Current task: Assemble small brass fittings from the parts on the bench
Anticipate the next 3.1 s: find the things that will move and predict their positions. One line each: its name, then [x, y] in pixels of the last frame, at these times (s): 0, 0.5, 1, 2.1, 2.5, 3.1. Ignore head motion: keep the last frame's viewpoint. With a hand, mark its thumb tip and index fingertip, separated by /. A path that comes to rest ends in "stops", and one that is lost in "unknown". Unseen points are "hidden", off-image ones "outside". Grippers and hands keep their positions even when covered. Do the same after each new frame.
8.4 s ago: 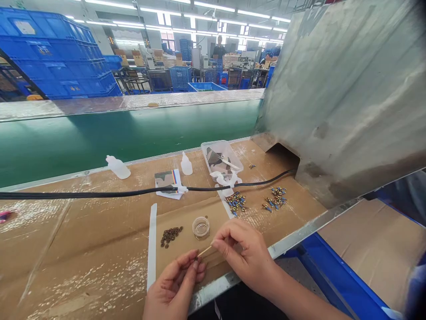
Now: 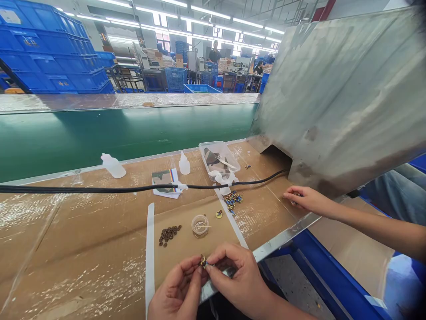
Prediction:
left hand: [208, 270]/[202, 260] [203, 272]/[197, 259] [202, 274]/[197, 260] [201, 269]/[192, 255] [202, 270]/[199, 257] [201, 277]/[203, 263]
right hand: [212, 268]/[209, 269] [214, 268]/[210, 272] [212, 270]/[210, 282] [208, 266]/[206, 267] [206, 261]/[208, 263] [208, 263]/[209, 271]

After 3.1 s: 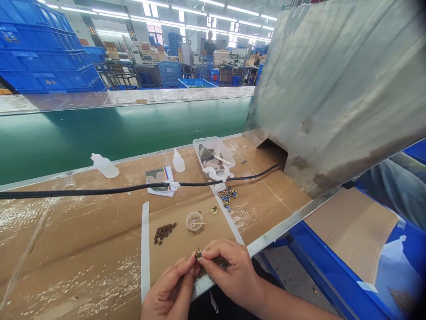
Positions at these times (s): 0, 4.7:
small brass fitting: [214, 210] [185, 251]
left hand: [195, 273]/[198, 259] [186, 256]/[184, 248]
right hand: [202, 260]/[203, 267] [203, 223]/[202, 226]

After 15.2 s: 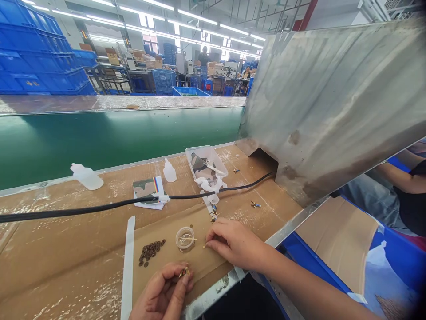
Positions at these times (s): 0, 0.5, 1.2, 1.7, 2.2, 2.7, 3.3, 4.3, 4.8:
small brass fitting: hidden hidden [181, 270] [180, 271] [181, 271] [182, 271] [182, 271] [188, 270] [190, 277]
right hand: [210, 243]/[210, 245] [207, 245]/[206, 247] [194, 269]/[191, 272] [192, 270]/[189, 274] [193, 272]/[191, 277] [193, 272]/[191, 275] [193, 273]/[190, 276] [197, 268]/[194, 275] [205, 274]/[200, 272]

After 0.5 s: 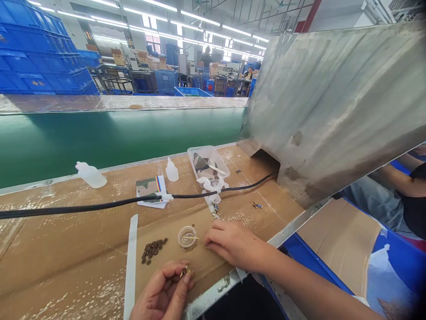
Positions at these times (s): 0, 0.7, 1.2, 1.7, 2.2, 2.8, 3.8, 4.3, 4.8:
small brass fitting: hidden [183, 268] [182, 269] [183, 269] [184, 269] [184, 269] [190, 269] [192, 275] [190, 279]
right hand: [208, 244]/[208, 246] [196, 267]/[193, 271] [194, 269]/[191, 272] [195, 271]/[193, 275] [194, 270]/[193, 273] [195, 272]/[192, 274] [199, 267]/[196, 273] [207, 273]/[202, 271] unknown

